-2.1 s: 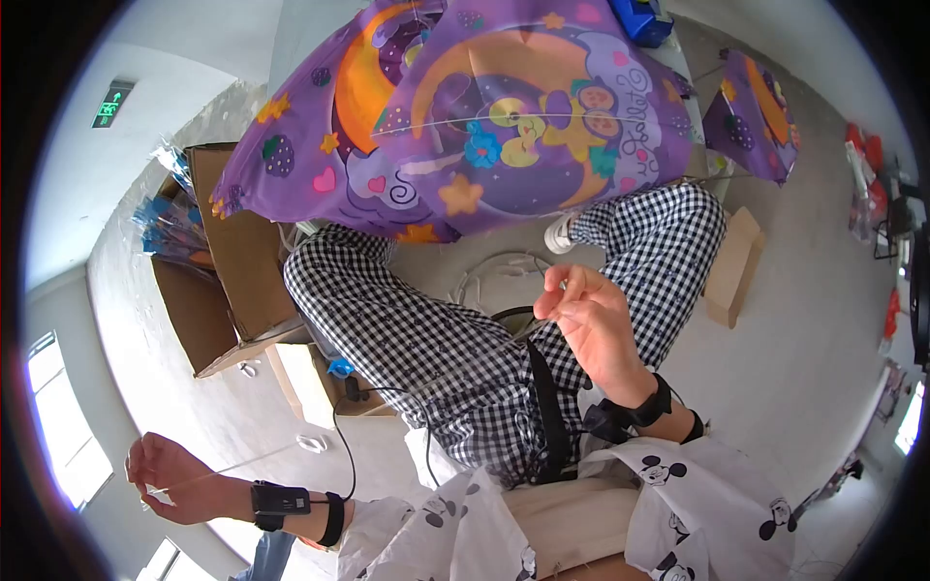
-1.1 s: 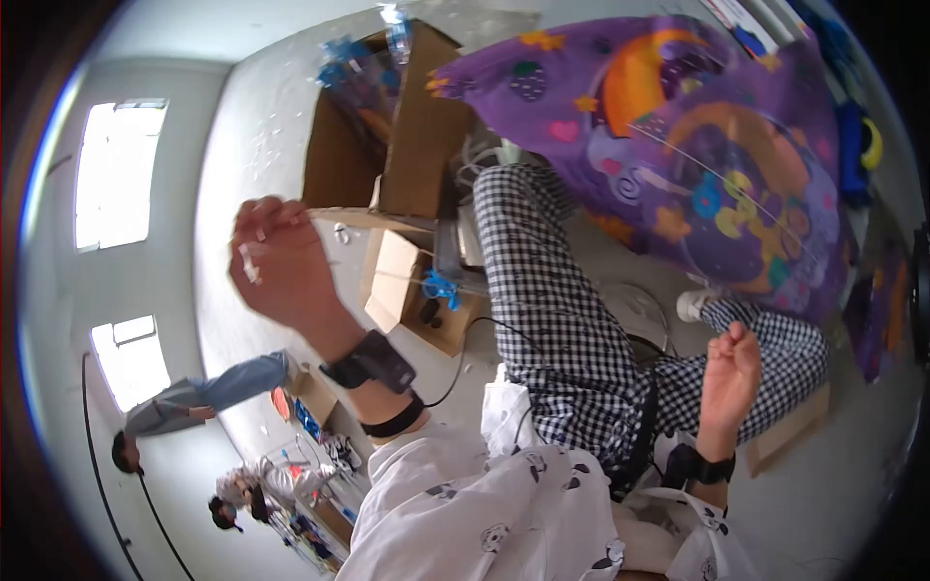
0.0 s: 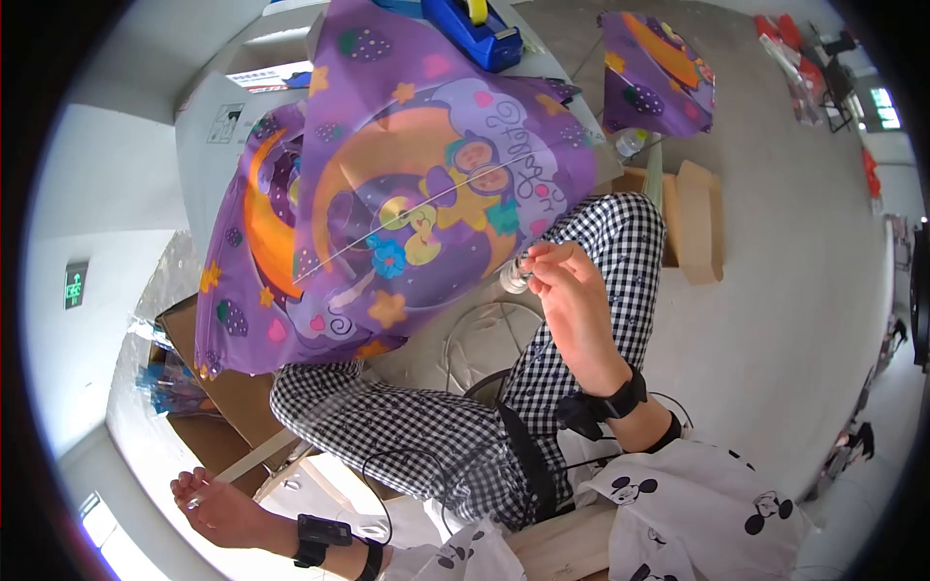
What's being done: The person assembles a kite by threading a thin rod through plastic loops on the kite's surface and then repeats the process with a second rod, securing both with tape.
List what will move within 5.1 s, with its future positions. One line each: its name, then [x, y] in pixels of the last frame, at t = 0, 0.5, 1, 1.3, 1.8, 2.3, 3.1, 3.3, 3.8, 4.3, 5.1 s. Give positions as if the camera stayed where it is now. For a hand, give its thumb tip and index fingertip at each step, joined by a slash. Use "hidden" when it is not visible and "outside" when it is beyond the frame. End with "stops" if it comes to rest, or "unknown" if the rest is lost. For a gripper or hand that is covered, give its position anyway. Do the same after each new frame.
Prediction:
long clear tape strip: [356, 385] [364, 315] [367, 317] [372, 324] [398, 233] [400, 215] [403, 214] [402, 214] [389, 221] [400, 217] [412, 211]
left hand: [190, 504]/[178, 488] [160, 441]/[156, 421] [162, 434]/[162, 420] [172, 441]/[171, 427] [225, 346]/[232, 341] [255, 303]/[259, 304] [256, 303]/[259, 303] [257, 301]/[261, 301] [263, 293]/[267, 298] [277, 291]/[275, 299] [283, 288]/[280, 297]
right hand: [539, 267]/[545, 262] [552, 218]/[554, 214] [555, 223]/[547, 214] [561, 237]/[551, 223] [562, 154]/[564, 151] [542, 149]/[553, 137] [533, 154]/[543, 142] [534, 152]/[545, 141] [537, 149]/[546, 139] [540, 147]/[551, 138] [544, 147]/[558, 135]

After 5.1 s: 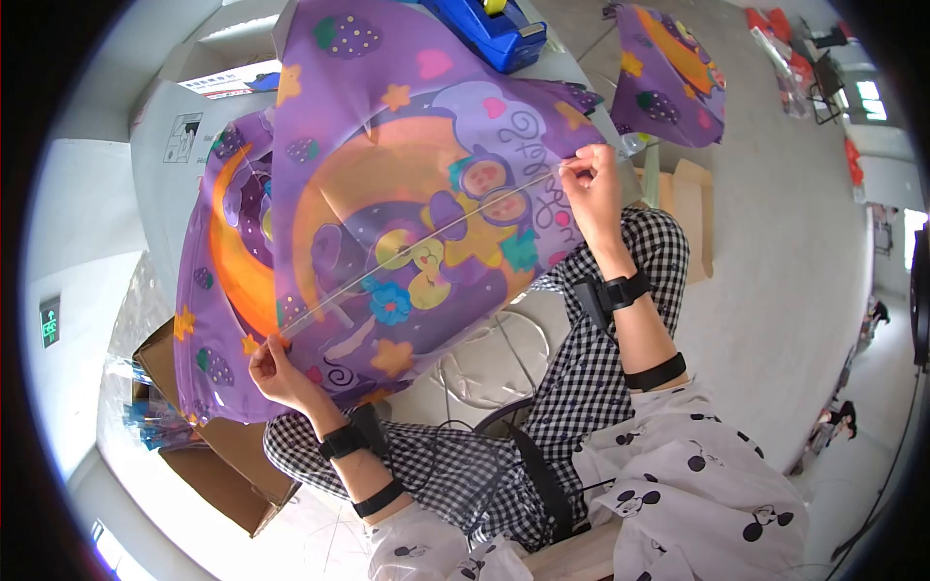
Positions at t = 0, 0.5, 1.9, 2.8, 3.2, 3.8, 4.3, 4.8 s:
long clear tape strip: [416, 247] [413, 247] [394, 257] [392, 263] [404, 254] [386, 267] [384, 268] [362, 283]
right hand: [563, 167]/[579, 155] [561, 169]/[579, 154] [569, 173]/[559, 163] [408, 248]/[393, 232] [459, 218]/[448, 203] [371, 277]/[360, 255] [376, 263]/[370, 243] [363, 272]/[360, 247]

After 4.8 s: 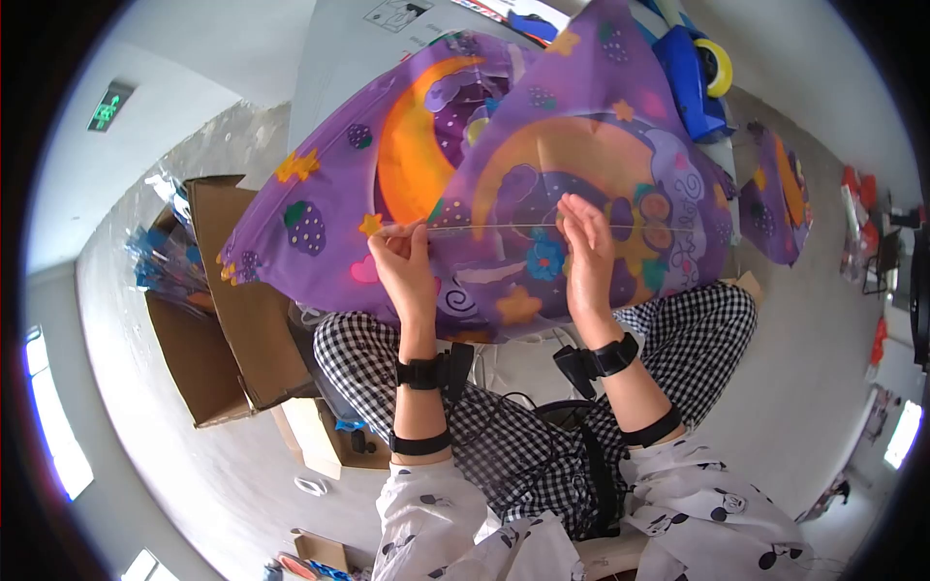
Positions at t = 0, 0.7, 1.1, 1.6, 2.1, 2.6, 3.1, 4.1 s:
purple cartoon kite sheet: [581, 186] [589, 205] [577, 149] [569, 194] [573, 194] [586, 206] [554, 202] [569, 207]
long clear tape strip: [559, 225] [419, 250] [420, 280] [400, 305] hidden hidden hidden hidden
thin white kite rod: [567, 225] hidden hidden hidden hidden hidden [526, 246] [548, 247]
left hand: [418, 227]/[404, 230] [427, 253]/[393, 246] [401, 295]/[393, 275] [388, 322]/[378, 300] [379, 303]/[397, 273] [392, 290]/[389, 290] [380, 248]/[375, 246] [365, 242]/[369, 247]
right hand: [570, 217]/[571, 197] [429, 248]/[411, 214] [444, 280]/[419, 244] [409, 308]/[424, 291] [426, 318]/[438, 300] [423, 279]/[418, 249] [376, 142]/[368, 126] [727, 132]/[729, 135]

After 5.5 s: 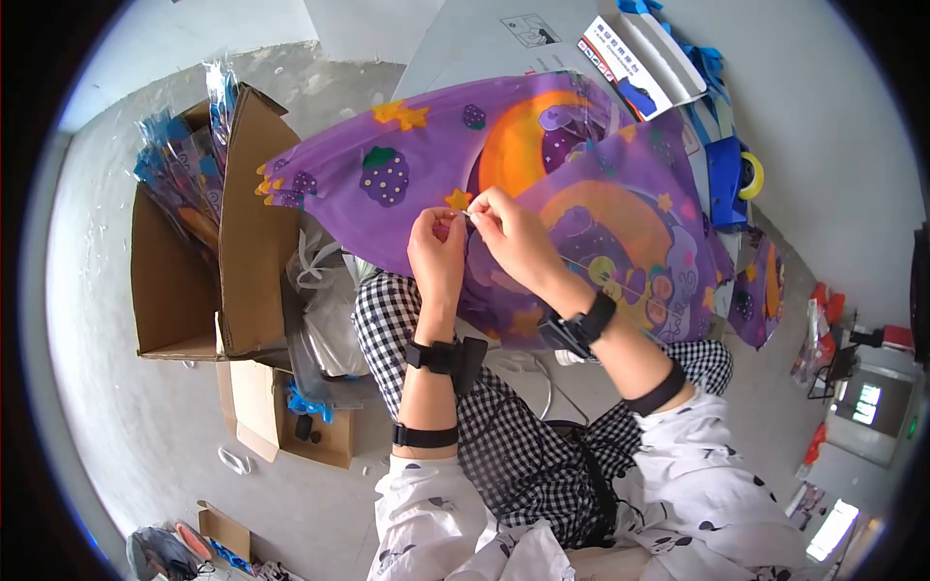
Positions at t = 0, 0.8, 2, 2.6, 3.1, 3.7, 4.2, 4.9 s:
purple cartoon kite sheet: [603, 244] [593, 242] [597, 242] [600, 259] [619, 233] [667, 257] [668, 267] [663, 267]
thin white kite rod: [472, 214] hidden [478, 222] [639, 179] [593, 138] stops
left hand: [457, 217]/[453, 216] [460, 219]/[453, 215] [457, 208]/[424, 184] [495, 228]/[449, 190] [504, 232]/[449, 189] [567, 362]/[508, 352] [558, 335]/[462, 314] [560, 337]/[456, 301]
right hand: [475, 215]/[479, 211] [473, 219]/[469, 217] [483, 231]/[478, 188] [531, 185]/[516, 158] [526, 229]/[517, 189] [573, 328]/[580, 276] [575, 328]/[586, 284] [568, 329]/[584, 288]

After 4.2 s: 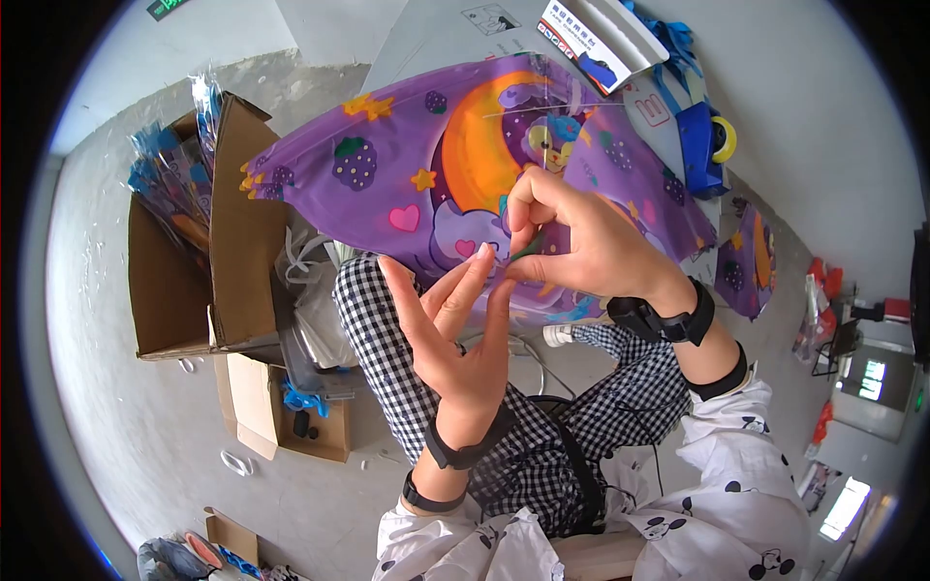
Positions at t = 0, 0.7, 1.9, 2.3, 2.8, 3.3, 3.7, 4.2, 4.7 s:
purple cartoon kite sheet: [625, 218] [622, 218] [620, 213] [624, 229] [574, 227] [561, 223] stops
long clear tape strip: hidden hidden hidden [462, 289] [416, 283] [455, 350] [431, 398] [423, 419] [408, 441]
thin white kite rod: hidden hidden hidden hidden [551, 230] [533, 240] stops
left hand: [502, 284]/[388, 254] [503, 285]/[382, 241] [483, 281]/[415, 224] [425, 302]/[442, 280] [408, 292]/[399, 282] [464, 359]/[426, 324] [413, 409]/[367, 375] [419, 424]/[422, 413] [408, 453]/[407, 440]
right hand: [514, 273]/[520, 226] [508, 275]/[518, 231] [514, 286]/[505, 239] [537, 320]/[537, 303] [467, 172]/[456, 150] [463, 344]/[456, 304] [446, 395]/[446, 381] [435, 422]/[421, 424] [422, 433]/[393, 416]

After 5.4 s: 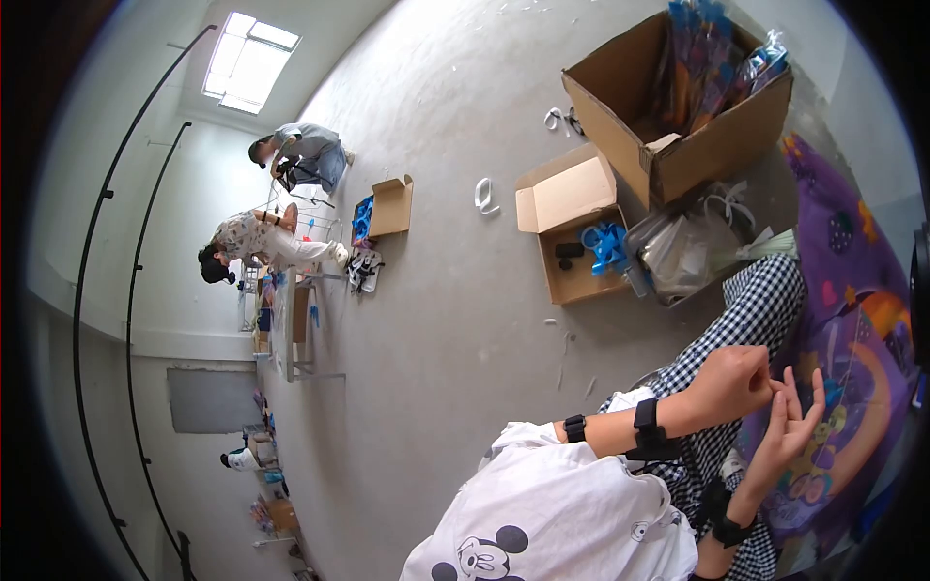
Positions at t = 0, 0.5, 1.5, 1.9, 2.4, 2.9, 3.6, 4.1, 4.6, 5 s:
long clear tape strip: [772, 382] [645, 265] [569, 255] hidden hidden hidden hidden hidden hidden hidden
left hand: [765, 384]/[757, 377] [635, 259]/[643, 259] [561, 251]/[560, 249] [553, 241]/[549, 239] [595, 226]/[596, 228] [801, 357]/[779, 360] [790, 365]/[771, 366] [789, 365]/[771, 366] [789, 369]/[772, 367] [793, 372]/[776, 372]
right hand: [785, 394]/[812, 369] [825, 440]/[850, 424] [797, 465]/[817, 453] [797, 473]/[817, 459] [819, 527]/[829, 523] unknown

